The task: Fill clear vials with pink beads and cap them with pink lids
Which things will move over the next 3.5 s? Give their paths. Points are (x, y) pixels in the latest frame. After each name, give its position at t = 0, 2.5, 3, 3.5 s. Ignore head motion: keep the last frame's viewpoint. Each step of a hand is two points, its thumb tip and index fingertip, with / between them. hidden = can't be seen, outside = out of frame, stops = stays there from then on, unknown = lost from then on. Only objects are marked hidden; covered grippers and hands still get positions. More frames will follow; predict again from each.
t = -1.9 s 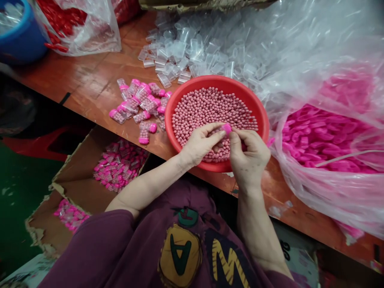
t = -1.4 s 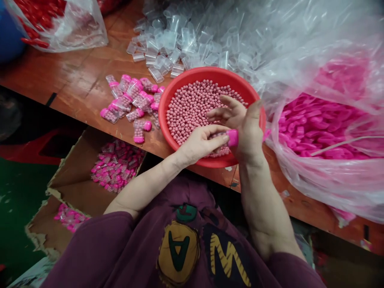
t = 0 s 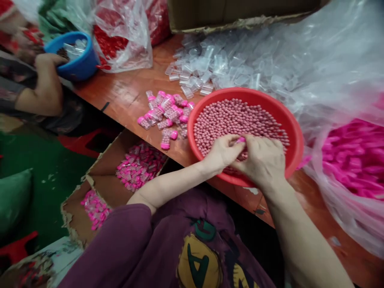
bunch of clear plastic vials: hidden (238, 82) (272, 66) (254, 96)
left hand: (255, 142)/(250, 142) (209, 104)/(202, 76) (288, 65)/(270, 48) (246, 109)/(267, 73)
right hand: (231, 153)/(241, 136) (268, 114)/(264, 99) (256, 90)/(274, 57) (241, 123)/(245, 96)

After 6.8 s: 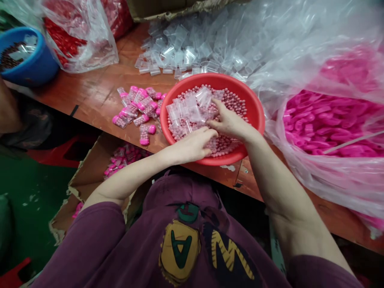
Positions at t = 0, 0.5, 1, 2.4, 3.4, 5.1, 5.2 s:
clear plastic vial: (211, 143) (221, 131) (227, 126) (212, 132) (213, 133) hidden hidden
pink lid: hidden hidden (287, 127) (214, 122) (218, 122) hidden hidden
left hand: (207, 147)/(216, 139) (218, 129)/(219, 133) (233, 138)/(232, 125) (223, 126)/(219, 131) (222, 120)/(219, 130) (187, 109)/(189, 103) (206, 120)/(212, 123)
right hand: (210, 123)/(210, 102) (283, 124)/(281, 125) (278, 132)/(285, 125) (219, 128)/(216, 125) (202, 142)/(215, 116) (221, 122)/(218, 114) (221, 125)/(220, 120)

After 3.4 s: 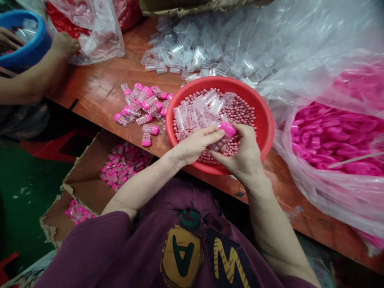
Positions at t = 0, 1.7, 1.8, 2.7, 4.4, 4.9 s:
clear plastic vial: hidden (224, 124) (228, 129) (228, 142) (242, 134) (230, 144)
left hand: (234, 129)/(228, 137) (194, 112)/(197, 106) (213, 125)/(218, 128) (222, 143)/(223, 145) (243, 144)/(242, 141) (228, 134)/(237, 139)
right hand: (207, 149)/(225, 123) (228, 127)/(225, 119) (228, 130)/(226, 125) (326, 135)/(322, 136) (256, 141)/(257, 144) (258, 154)/(255, 155)

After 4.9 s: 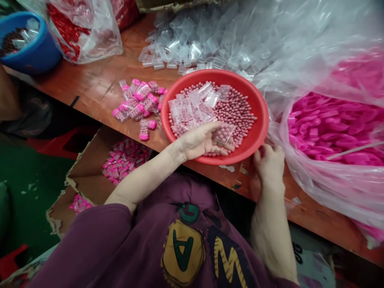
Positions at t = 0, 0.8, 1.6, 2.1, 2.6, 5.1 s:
clear plastic vial: (224, 134) (226, 137) (222, 135) (226, 144) (221, 138) hidden
pink lid: hidden (276, 121) (227, 124) (233, 134) (228, 126) hidden
left hand: (222, 125)/(231, 129) (231, 131)/(232, 131) (229, 131)/(235, 130) (238, 140)/(234, 143) (233, 125)/(226, 135) (191, 127)/(199, 131)
right hand: (255, 147)/(253, 149) (271, 134)/(275, 127) (231, 129)/(233, 127) (238, 125)/(229, 125) (210, 147)/(229, 120) (225, 123)/(222, 120)

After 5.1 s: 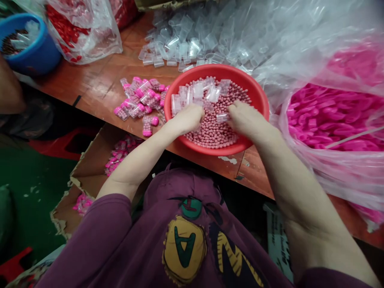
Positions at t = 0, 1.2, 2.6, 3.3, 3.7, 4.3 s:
clear plastic vial: (223, 118) (222, 117) (226, 127) stops
left hand: (194, 122)/(202, 126) (224, 118)/(232, 114) (230, 122)/(232, 120) (234, 125)/(236, 118) (237, 119)/(235, 119) (240, 116)/(236, 121)
right hand: (227, 117)/(224, 115) (232, 112)/(226, 110) (261, 120)/(262, 118) (236, 124)/(237, 115) (235, 117)/(234, 110) (239, 118)/(233, 117)

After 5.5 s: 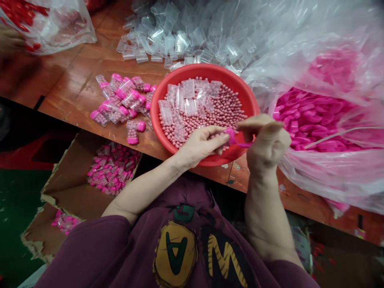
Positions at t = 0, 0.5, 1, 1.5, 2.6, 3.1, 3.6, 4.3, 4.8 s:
clear plastic vial: (221, 140) (219, 137) (216, 131) (136, 79) hidden hidden hidden hidden hidden
pink lid: (230, 136) (227, 132) (220, 122) (140, 68) hidden hidden hidden hidden hidden
clear plastic vial: hidden hidden hidden (202, 133) (209, 134) (209, 139) (201, 131) (220, 131) (223, 133)
left hand: (240, 132)/(233, 135) (236, 134)/(229, 136) (226, 123)/(224, 124) (147, 57)/(145, 58) (195, 120)/(198, 124) (198, 119)/(200, 122) (192, 116)/(198, 117) (221, 121)/(227, 120) (219, 135)/(225, 131)
right hand: (272, 116)/(235, 122) (260, 99)/(228, 99) (209, 138)/(218, 111) (213, 115)/(208, 111) (207, 135)/(207, 136) (210, 141)/(211, 146) (202, 136)/(196, 134) (224, 124)/(222, 117) (229, 133)/(223, 128)

